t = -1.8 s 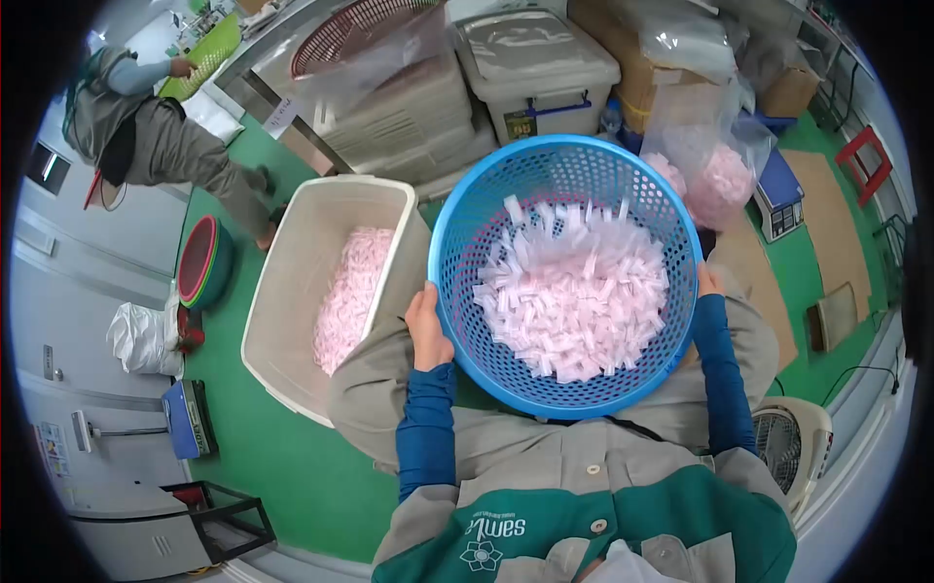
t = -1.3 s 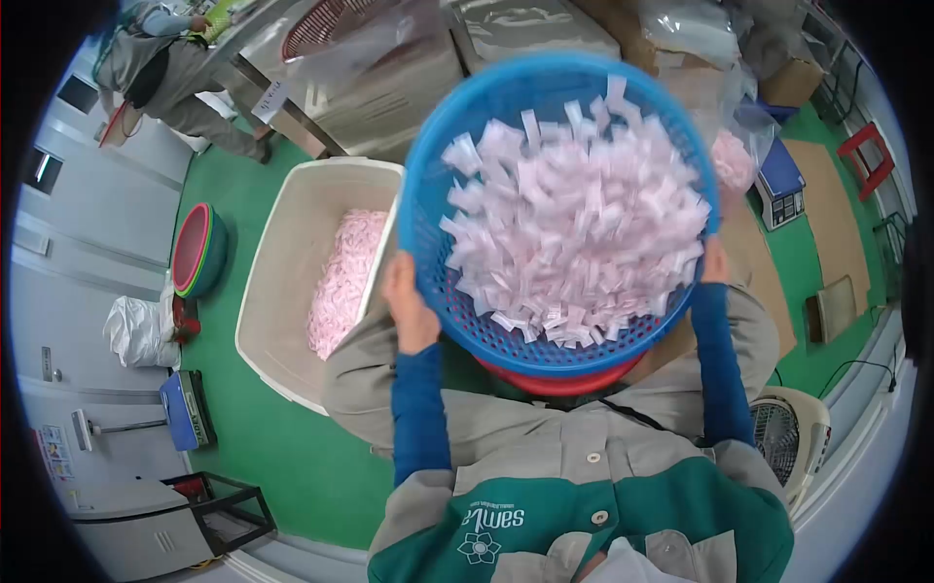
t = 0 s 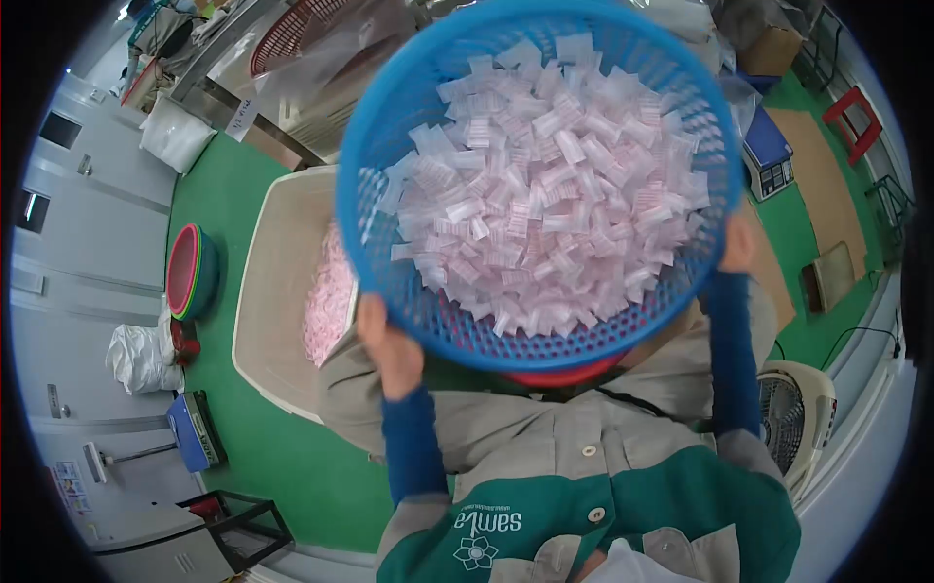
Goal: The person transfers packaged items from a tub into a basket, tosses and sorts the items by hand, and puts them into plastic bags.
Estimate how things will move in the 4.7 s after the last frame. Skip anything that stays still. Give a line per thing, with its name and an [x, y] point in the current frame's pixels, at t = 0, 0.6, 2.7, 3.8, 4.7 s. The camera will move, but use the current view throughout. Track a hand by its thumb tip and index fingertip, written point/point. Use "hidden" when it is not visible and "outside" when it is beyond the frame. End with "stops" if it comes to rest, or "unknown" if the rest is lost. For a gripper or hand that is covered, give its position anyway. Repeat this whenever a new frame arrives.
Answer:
blue perforated plastic basket: [539, 182] [531, 200] [547, 271] stops
pile of small pink and white sachets: [546, 192] [551, 207] [548, 269] stops
left hand: [377, 303]/[390, 288] [358, 316]/[375, 295] [556, 332]/[547, 305] [539, 462]/[577, 447] [541, 483]/[578, 454]
right hand: [720, 225]/[716, 218] [742, 240]/[732, 234] [661, 264]/[664, 256] stops

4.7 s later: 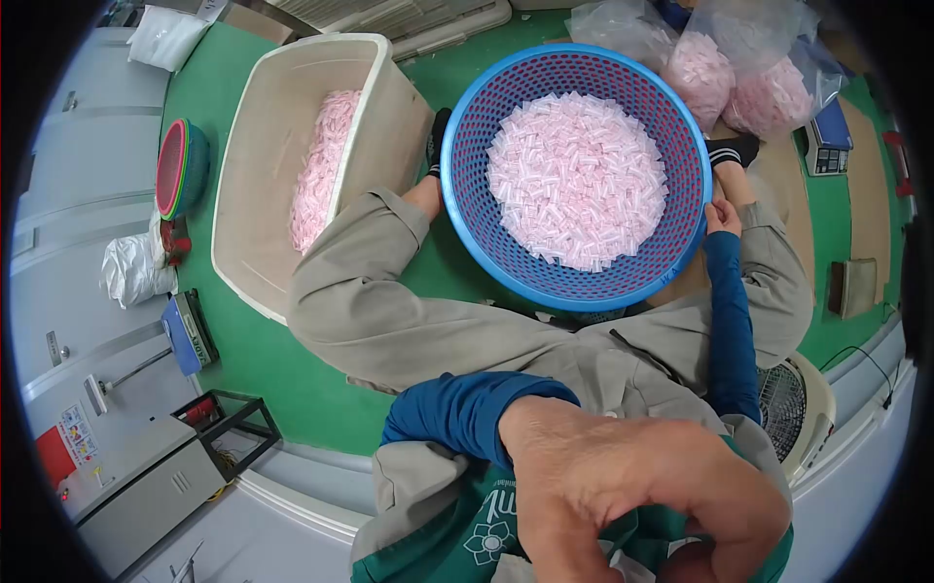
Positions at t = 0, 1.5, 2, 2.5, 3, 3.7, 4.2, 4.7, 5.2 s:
left hand: outside outside [551, 564]/outside outside/[755, 572] [629, 177]/[644, 171] [651, 180]/[663, 175] [642, 190]/[655, 173] [654, 195]/[666, 180] [662, 201]/[679, 186]
right hand: [707, 204]/[711, 197] [704, 205]/[709, 199] [705, 206]/[709, 199] [705, 206]/[708, 200] [705, 204]/[708, 198] [704, 214]/[706, 165] [669, 205]/[654, 165] [681, 196]/[669, 167] [680, 190]/[667, 169]

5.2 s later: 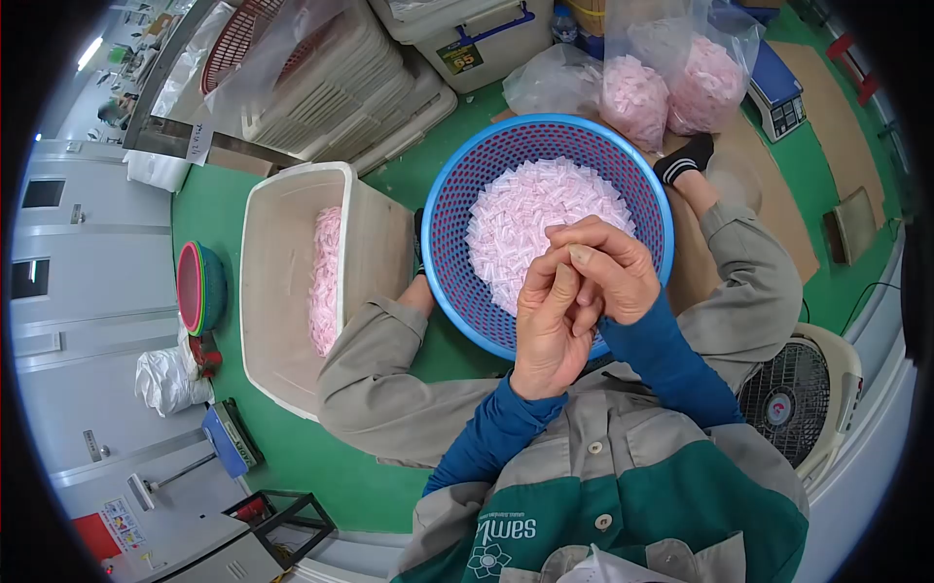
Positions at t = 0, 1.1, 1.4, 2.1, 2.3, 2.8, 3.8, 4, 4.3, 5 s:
left hand: [560, 269]/[572, 251] [553, 266]/[562, 249] [556, 264]/[569, 249] [348, 379]/[330, 368] [356, 379]/[340, 359] [318, 327]/[317, 293] unknown
right hand: [576, 253]/[559, 240] [572, 261]/[561, 236] [579, 256]/[564, 236] [756, 228]/[767, 217] [749, 242]/[764, 241] [745, 236]/[750, 231] [728, 222]/[739, 220] [728, 223]/[739, 223] [727, 223]/[738, 222] [735, 182]/[741, 182]

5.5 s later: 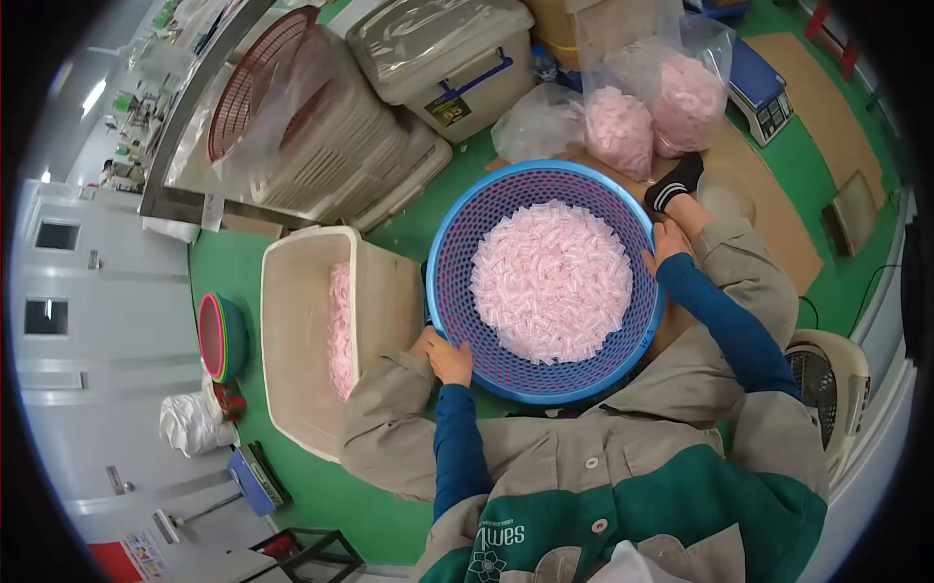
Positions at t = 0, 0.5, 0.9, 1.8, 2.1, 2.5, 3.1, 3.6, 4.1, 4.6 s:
blue perforated plastic basket: [546, 281] [543, 275] [546, 267] [530, 252] [536, 253] [515, 221] [521, 230] [535, 265] [548, 278] [543, 262]
pile of small pink and white sachets: [552, 281] [541, 279] [538, 260] [531, 267] [533, 239] [520, 244] [529, 242] [535, 272] [550, 287] [545, 258]
left hand: [462, 345]/[433, 330] [441, 348]/[432, 343] [408, 325]/[421, 317] [372, 348]/[395, 331] [384, 321]/[402, 307] [362, 362]/[378, 339] [360, 368]/[381, 346] [371, 343]/[394, 325] [399, 332]/[417, 320] [392, 316]/[409, 306]
right hand: [647, 251]/[658, 229] [671, 231]/[680, 220] [683, 213]/[684, 204] [724, 218]/[718, 218] [697, 200]/[693, 204] [735, 222]/[726, 219] [750, 225]/[740, 221] [724, 216]/[716, 215] [700, 209]/[698, 213] [690, 197]/[688, 204]

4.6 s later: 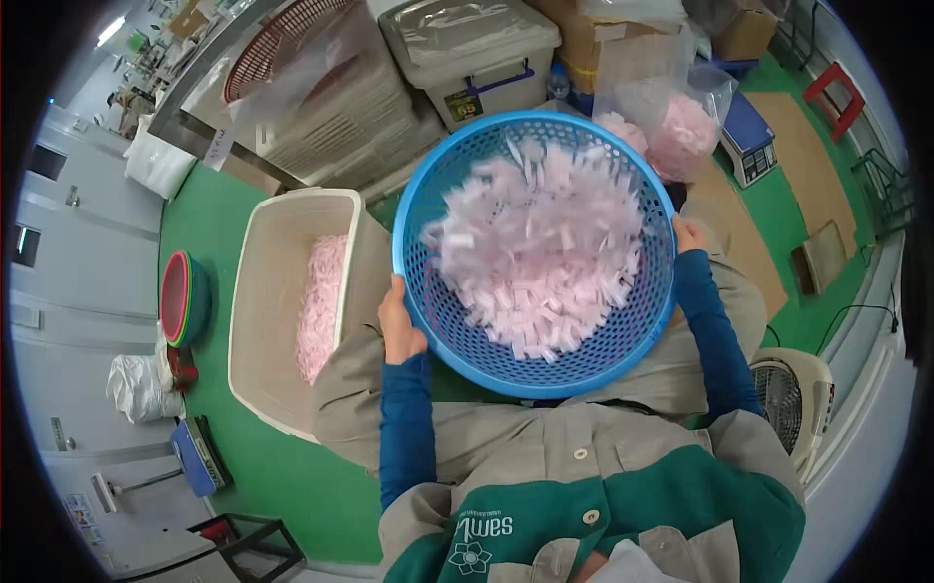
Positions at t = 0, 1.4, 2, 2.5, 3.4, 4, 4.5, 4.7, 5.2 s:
blue perforated plastic basket: [536, 255] [537, 284] stops
translucent plastic bowl: hidden [699, 240] [712, 217] [648, 195] [568, 309] [570, 294] [621, 172] [656, 70] [643, 52]
pile of small pink and white sachets: [540, 249] [545, 289] [545, 289] [545, 289] [534, 294] [532, 281] [532, 291] stops
left hand: [393, 276]/[410, 270] [445, 318]/[434, 332] [444, 326]/[427, 329] [477, 304]/[469, 287] [560, 329]/[517, 307] [575, 282]/[568, 245] [476, 252]/[463, 238] [431, 279]/[414, 268] [430, 298]/[408, 284]
right hand: [677, 215]/[673, 222] [722, 247]/[735, 249] [678, 204]/[695, 196] [674, 218]/[689, 182] [591, 324]/[596, 279] [589, 304]/[584, 265] [662, 198]/[652, 173] [695, 94]/[685, 85] [669, 73]/[655, 40]

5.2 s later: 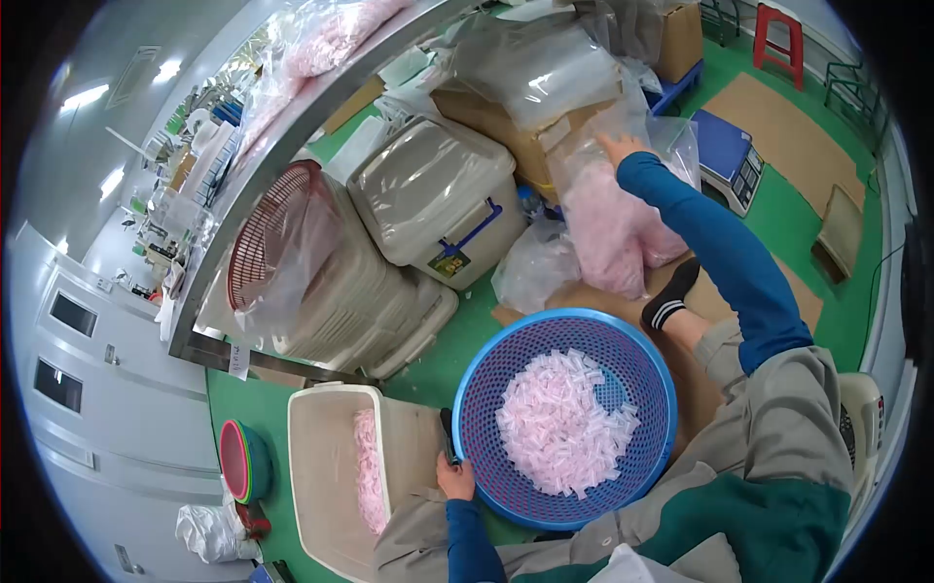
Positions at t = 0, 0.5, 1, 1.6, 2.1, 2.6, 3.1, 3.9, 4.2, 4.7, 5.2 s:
blue perforated plastic basket: [565, 418] [565, 418] [562, 421] [541, 425] stops
translucent plastic bowl: [591, 150] [546, 227] [557, 349] [553, 355] [583, 343] [537, 373] [589, 440] [575, 444] [576, 436] [583, 303] [579, 146]
pile of small pink and white sachets: [565, 423] [565, 423] [558, 422] [578, 422] [578, 426] [580, 429] [588, 444] [570, 440] [579, 429] stops
left hand: [466, 463]/[444, 454] [482, 471]/[458, 465] [474, 478]/[458, 465] [478, 509]/[458, 487] [478, 505]/[463, 486] stops
right hand: [625, 161]/[598, 129] [608, 241]/[573, 206] [601, 353]/[568, 324] [613, 356]/[575, 326] [630, 348]/[606, 315] [576, 360]/[536, 361] [622, 422]/[600, 397] [605, 449]/[590, 430] [606, 444]/[592, 425] [632, 324]/[616, 297] [617, 134]/[596, 105]

